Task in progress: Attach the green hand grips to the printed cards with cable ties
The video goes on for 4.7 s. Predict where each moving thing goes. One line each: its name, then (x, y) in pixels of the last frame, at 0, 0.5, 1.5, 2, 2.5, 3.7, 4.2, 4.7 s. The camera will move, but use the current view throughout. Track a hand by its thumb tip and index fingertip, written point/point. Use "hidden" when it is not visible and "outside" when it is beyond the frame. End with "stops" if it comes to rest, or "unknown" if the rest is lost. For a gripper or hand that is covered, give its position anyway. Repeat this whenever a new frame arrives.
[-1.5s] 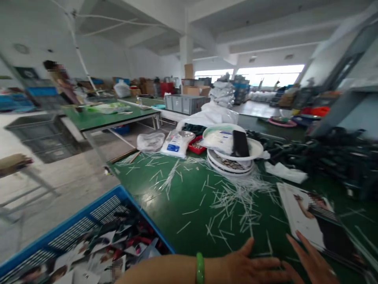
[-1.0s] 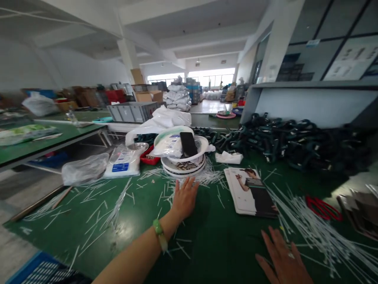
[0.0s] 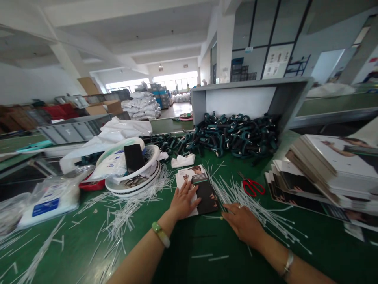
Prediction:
small stack of printed cards: (197, 190) (196, 206) (194, 200) (198, 207) (200, 203) (199, 189) (196, 185) (196, 185)
thick stack of printed cards: (340, 164) (340, 164) (340, 164) (340, 164) (340, 164) (340, 164) (340, 164) (347, 173)
white cable tie: hidden hidden hidden (223, 178) (212, 187) (221, 182) hidden hidden
bundle of long white cable ties: (251, 207) (254, 207) (254, 215) (254, 218) stops
left hand: (199, 200)/(198, 186) (196, 223)/(197, 203) (216, 231)/(213, 200) (186, 200)/(175, 187) (189, 191)/(184, 185) (191, 210)/(191, 198) (292, 188)/(285, 188) (346, 160)/(343, 171)
right hand: (230, 217)/(223, 215) (242, 200)/(247, 192) unknown

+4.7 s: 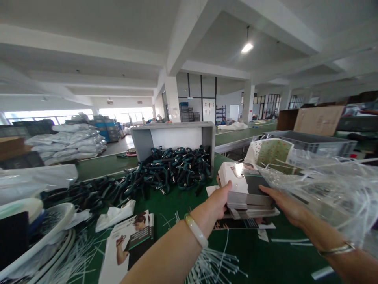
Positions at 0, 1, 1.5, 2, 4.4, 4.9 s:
thick stack of printed cards: (246, 185) (190, 232) (127, 248) (121, 249) (96, 278) (96, 278)
single printed card: hidden hidden hidden hidden (80, 253) (80, 261)
white cable tie: hidden hidden hidden hidden (113, 224) (105, 223)
left hand: (231, 182)/(235, 189) outside/(130, 248) outside/(81, 271) (87, 251)/(110, 241) (64, 265)/(64, 247) (59, 268)/(64, 251)
right hand: (260, 186)/(256, 192) (189, 239)/(197, 217) (121, 244)/(127, 237) unknown

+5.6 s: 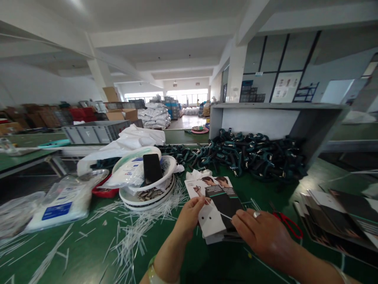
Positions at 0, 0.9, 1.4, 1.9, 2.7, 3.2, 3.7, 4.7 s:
single printed card: (214, 207) (216, 218) (218, 224) (213, 209) (219, 216) (224, 222) (185, 217) (214, 217)
white cable tie: (223, 214) (214, 228) (228, 220) (243, 212) (224, 245) hidden hidden hidden
left hand: (208, 197)/(209, 205) (202, 195)/(201, 214) (206, 196)/(213, 209) (211, 207)/(191, 184) (208, 213)/(207, 200) (205, 214)/(207, 210) (189, 210)/(189, 207) (200, 216)/(200, 218)
right hand: (245, 224)/(233, 219) (227, 260)/(214, 215) (212, 217)/(204, 215) (231, 209)/(224, 207) (241, 206)/(234, 203) (223, 201)/(218, 203) (203, 209)/(198, 214) (219, 213)/(212, 207)

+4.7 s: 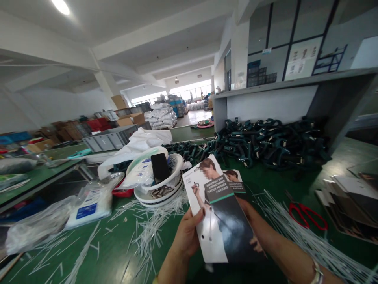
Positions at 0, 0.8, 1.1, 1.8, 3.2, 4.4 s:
single printed card: (220, 211) (225, 208) (222, 197) (221, 198) (218, 204) (230, 186)
white cable tie: hidden hidden hidden (271, 186) (244, 203) hidden
left hand: (204, 211)/(206, 213) (214, 201)/(214, 197) (215, 190)/(207, 178) (210, 207)/(204, 195) (231, 226)/(229, 222) (241, 198)/(239, 202)
right hand: (223, 207)/(217, 202) (245, 163)/(241, 166) (271, 209)/(272, 212) (270, 190)/(272, 198) (237, 211)/(241, 219) (250, 203)/(244, 195)

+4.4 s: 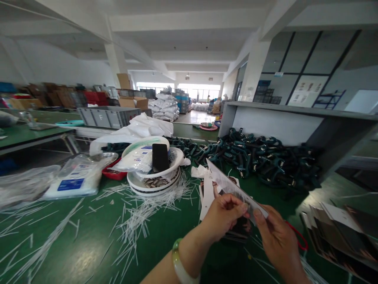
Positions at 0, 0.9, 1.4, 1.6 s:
single printed card: (236, 192) (213, 197) (223, 196) (226, 199)
white cable tie: hidden (208, 206) (219, 207) (221, 208)
left hand: (250, 206)/(243, 209) (221, 206)/(211, 197) (209, 200)/(209, 203) (209, 201)/(211, 204)
right hand: (254, 212)/(247, 203) (237, 222)/(226, 212) (243, 186)/(240, 184) (246, 168)/(247, 164)

